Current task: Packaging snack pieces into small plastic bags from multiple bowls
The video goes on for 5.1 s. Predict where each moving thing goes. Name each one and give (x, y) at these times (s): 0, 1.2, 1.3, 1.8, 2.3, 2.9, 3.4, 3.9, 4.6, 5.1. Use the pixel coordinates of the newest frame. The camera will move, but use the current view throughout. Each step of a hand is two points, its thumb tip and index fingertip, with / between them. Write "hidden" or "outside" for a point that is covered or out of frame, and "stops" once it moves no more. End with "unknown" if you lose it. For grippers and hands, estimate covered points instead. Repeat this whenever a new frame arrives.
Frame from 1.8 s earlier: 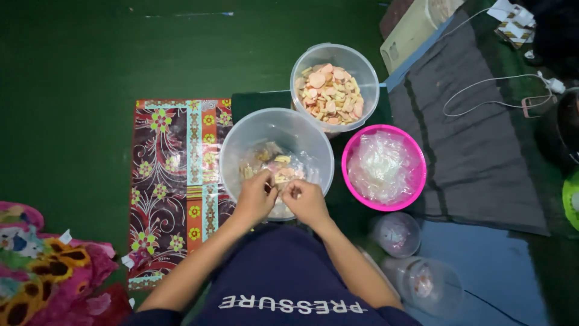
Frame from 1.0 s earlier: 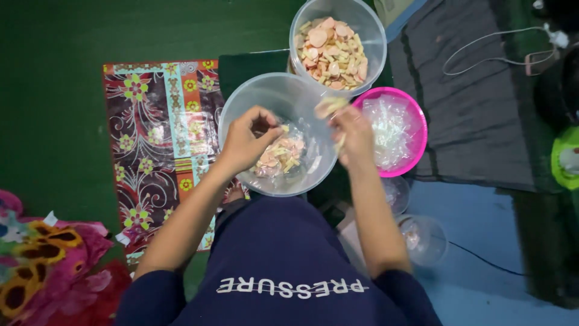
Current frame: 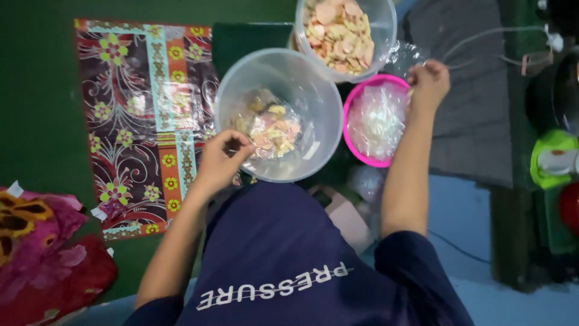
small clear bag of yellow snack sticks: hidden (319, 137) (313, 134) (300, 133) (291, 140) (306, 126) (368, 26) (416, 63) hidden hidden
left hand: (254, 147)/(249, 145) (326, 148)/(322, 129) (320, 146)/(312, 121) (290, 141)/(287, 137) (280, 135)/(277, 135) (287, 127)/(276, 116) (270, 144)/(263, 142) (257, 140)/(250, 138) (262, 127)/(264, 127) (315, 138)/(302, 107)
right hand: (417, 69)/(425, 65) (331, 129)/(337, 115) (320, 138)/(325, 123) (306, 136)/(320, 124) (299, 147)/(302, 151) (316, 127)/(317, 124) (383, 13)/(385, 9) (413, 70)/(413, 60) (361, 163)/(364, 156) (323, 139)/(330, 130)

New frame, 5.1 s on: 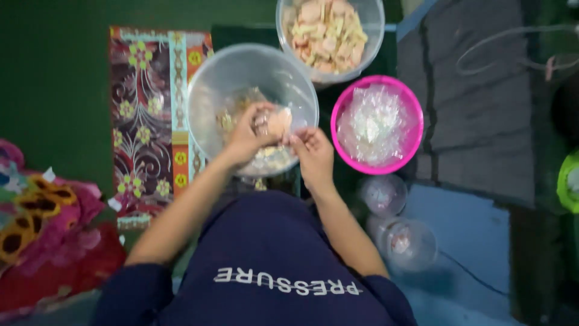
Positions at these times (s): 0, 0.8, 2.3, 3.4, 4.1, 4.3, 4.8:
small clear bag of pink slices: (274, 122) (237, 132) (326, 43) (348, 59) (375, 105) hidden hidden
left hand: (281, 136)/(271, 106) (234, 145)/(232, 147) (226, 149)/(220, 140) (209, 159)/(205, 158) (242, 152)/(235, 148) (239, 129)/(239, 126) (243, 107)/(241, 106)
right hand: (292, 138)/(301, 130) (234, 146)/(248, 141) (334, 40)/(339, 44) (359, 50)/(361, 53) (383, 112)/(384, 100) (368, 129)/(366, 120) (348, 171)/(349, 166)

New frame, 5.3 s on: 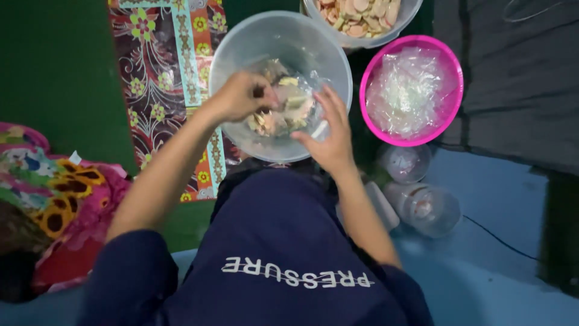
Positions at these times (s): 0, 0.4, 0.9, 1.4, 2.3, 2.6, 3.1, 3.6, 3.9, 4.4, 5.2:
small clear bag of yellow snack sticks: (291, 98) (287, 112) (309, 122) (303, 132) (333, 52) outside outside hidden hidden hidden hidden
small clear bag with round pink slices: hidden hidden hidden hidden hidden hidden hidden (401, 108) (362, 130) (274, 100) (295, 122)
left hand: (277, 112)/(275, 107) (263, 105)/(263, 100) (287, 113)/(286, 112) (300, 132)/(296, 135) (249, 105)/(244, 91) (236, 130)/(232, 124) (213, 132)/(209, 130) (296, 144)/(291, 136) (361, 147)/(354, 117) (281, 105)/(269, 91) (288, 133)/(288, 132)
right hand: (295, 132)/(317, 95) (277, 127)/(291, 102) (329, 138)/(337, 130) (313, 133)/(316, 133) (345, 55)/(345, 60) outside (441, 13)/(439, 2) (405, 101)/(416, 79) (394, 124)/(386, 84) (299, 112)/(297, 111) (301, 128)/(309, 117)

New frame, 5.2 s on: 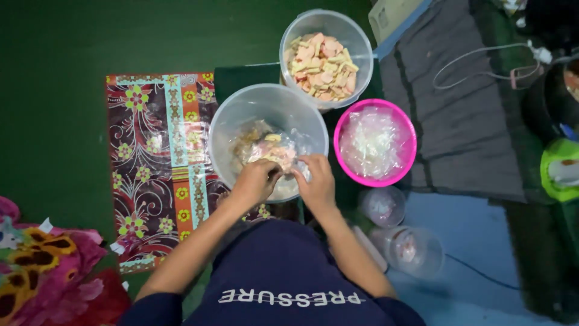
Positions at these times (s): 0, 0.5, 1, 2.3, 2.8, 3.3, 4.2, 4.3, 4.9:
small clear bag with round pink slices: (286, 166) (279, 165) (272, 160) (330, 60) (346, 67) (390, 92) hidden hidden hidden
small clear bag of brown snack pieces: hidden hidden hidden hidden hidden hidden (268, 127) (272, 122) (275, 155)
left hand: (280, 176)/(280, 175) (275, 172)/(270, 173) (263, 161)/(257, 152) (244, 181)/(239, 180) (259, 176)/(253, 176) (256, 157)/(256, 157) (275, 137)/(256, 135) (269, 131)/(267, 133) (271, 161)/(271, 158)
right hand: (291, 170)/(298, 161) (287, 175)/(289, 174) (283, 162)/(283, 153) (340, 45)/(342, 50) (355, 63)/(355, 59) (385, 109)/(383, 98) (352, 184)/(349, 180) (341, 176)/(339, 172) (283, 153)/(283, 153)

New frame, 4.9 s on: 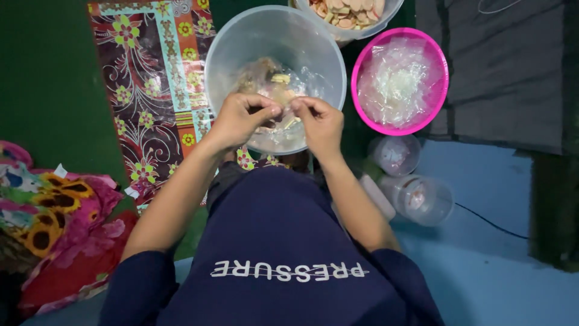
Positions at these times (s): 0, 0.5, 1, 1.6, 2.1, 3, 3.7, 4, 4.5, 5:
small clear bag of brown snack pieces: (285, 103) (294, 103) (319, 139) (374, 182) (397, 149) (337, 115) (290, 129) (302, 120) (374, 45) outside
left hand: (280, 111)/(280, 107) (282, 114)/(273, 91) (294, 90)/(288, 82) (375, 88)/(389, 80) (397, 163)/(404, 146) (322, 119)/(323, 118) (286, 125)/(283, 120) (282, 116)/(276, 104) (263, 112)/(252, 102) (236, 123)/(228, 120)
right hand: (294, 101)/(294, 101) (314, 108)/(319, 113) (315, 114)/(321, 96) (380, 183)/(398, 158) (397, 149)/(420, 137) (351, 123)/(366, 113) (297, 131)/(300, 133) (311, 119)/(308, 105) (373, 45)/(377, 40) outside

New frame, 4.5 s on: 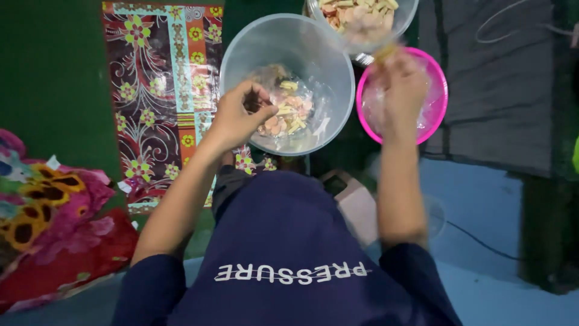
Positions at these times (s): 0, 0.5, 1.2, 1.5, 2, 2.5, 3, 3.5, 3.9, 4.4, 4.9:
small clear bag of brown snack pieces: (384, 56) outside (392, 86) hidden hidden hidden hidden hidden hidden hidden hidden
small clear bag of brown snack pieces: hidden hidden hidden hidden (305, 109) (290, 116) (308, 109) (359, 64) outside (429, 41) hidden
left hand: (275, 110)/(266, 100) (248, 119)/(240, 116) (272, 79)/(277, 73) (277, 82)/(273, 83) (302, 117)/(301, 115) (287, 119)/(281, 122) (297, 99)/(294, 88) (280, 94)/(272, 79) (257, 123)/(251, 119) (244, 117)/(240, 113) (274, 93)/(280, 91)
right hand: (383, 56)/(387, 52) outside (389, 106)/(395, 94) (381, 136)/(390, 127) (321, 117)/(332, 112) (299, 122)/(300, 126) (333, 101)/(315, 98) (366, 66)/(368, 62) outside (418, 57)/(419, 51) (383, 122)/(387, 105)

